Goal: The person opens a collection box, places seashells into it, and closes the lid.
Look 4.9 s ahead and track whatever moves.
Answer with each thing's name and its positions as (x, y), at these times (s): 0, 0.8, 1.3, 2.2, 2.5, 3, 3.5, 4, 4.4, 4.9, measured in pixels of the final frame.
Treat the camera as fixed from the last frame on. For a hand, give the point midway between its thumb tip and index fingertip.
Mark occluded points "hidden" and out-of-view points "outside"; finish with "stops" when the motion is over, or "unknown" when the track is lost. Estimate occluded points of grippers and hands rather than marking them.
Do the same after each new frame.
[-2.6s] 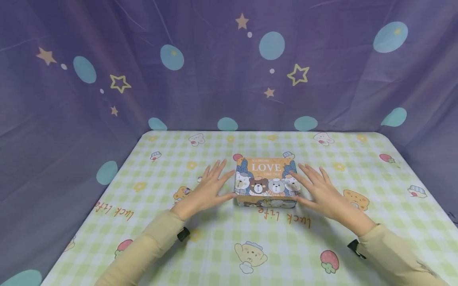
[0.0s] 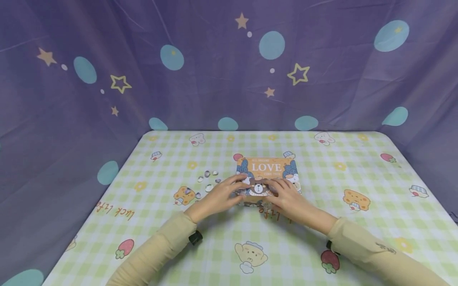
cartoon bear tin box with hinged lid: (268, 182) (268, 181) (267, 182) (267, 178) (267, 175) (267, 171) (268, 169) (267, 168) (267, 170) (267, 174)
left hand: (242, 192) (243, 192) (242, 186) (239, 152) (237, 141) (235, 129) (233, 127) (233, 131) (235, 135) (234, 141)
right hand: (262, 204) (264, 198) (265, 188) (279, 151) (284, 140) (289, 128) (289, 128) (288, 131) (286, 135) (285, 142)

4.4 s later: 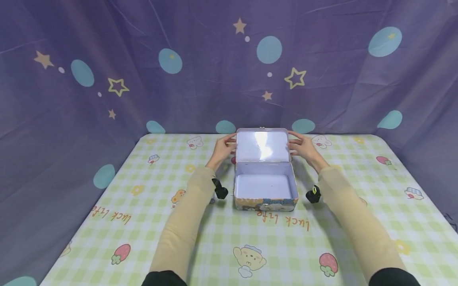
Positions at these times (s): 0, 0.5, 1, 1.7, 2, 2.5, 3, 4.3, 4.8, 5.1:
left hand: (233, 138) (232, 144) (233, 145) (229, 148) (225, 155) (208, 170) (192, 178) (182, 194) stops
right hand: (284, 138) (283, 144) (284, 146) (287, 155) (289, 164) (288, 175) (288, 177) stops

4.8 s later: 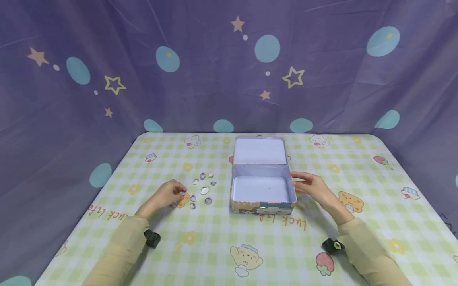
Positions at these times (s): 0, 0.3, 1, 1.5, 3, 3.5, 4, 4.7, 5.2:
small purple seashell: (182, 193) (183, 192) (195, 181) (211, 174) (244, 173) (251, 181) stops
left hand: (181, 194) (181, 193) (192, 182) (208, 175) (241, 172) (243, 174) (239, 171) (217, 168) (205, 171)

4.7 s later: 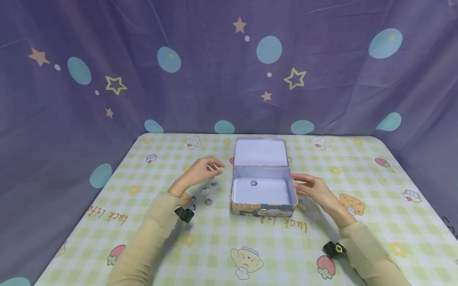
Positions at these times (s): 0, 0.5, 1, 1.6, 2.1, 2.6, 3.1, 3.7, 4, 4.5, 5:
small white seashell: hidden hidden hidden (196, 183) (196, 182) (197, 183) (197, 183) (207, 174) (217, 169) (232, 167) (240, 169)
left hand: (218, 170) (205, 172) (196, 177) (192, 180) (193, 181) (193, 182) (193, 181) (203, 171) (213, 168) (229, 165) (237, 167)

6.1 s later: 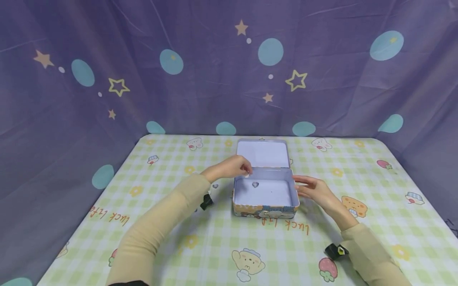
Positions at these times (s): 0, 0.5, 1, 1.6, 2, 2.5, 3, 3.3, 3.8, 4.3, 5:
small white seashell: (246, 176) (242, 185) stops
left hand: (244, 173) (244, 171) (234, 169) (216, 167) (208, 169) (203, 173) (201, 176) stops

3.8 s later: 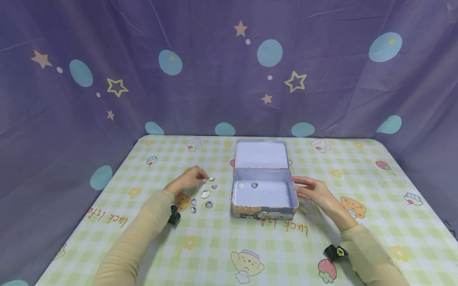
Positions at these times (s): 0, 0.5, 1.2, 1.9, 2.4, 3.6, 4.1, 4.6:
purple and white seashell: (205, 180) (204, 180) (206, 179) (213, 169) (224, 164) (260, 165) (266, 171) (268, 177)
left hand: (200, 180) (200, 180) (201, 178) (210, 167) (220, 162) (257, 164) (264, 171) (265, 175)

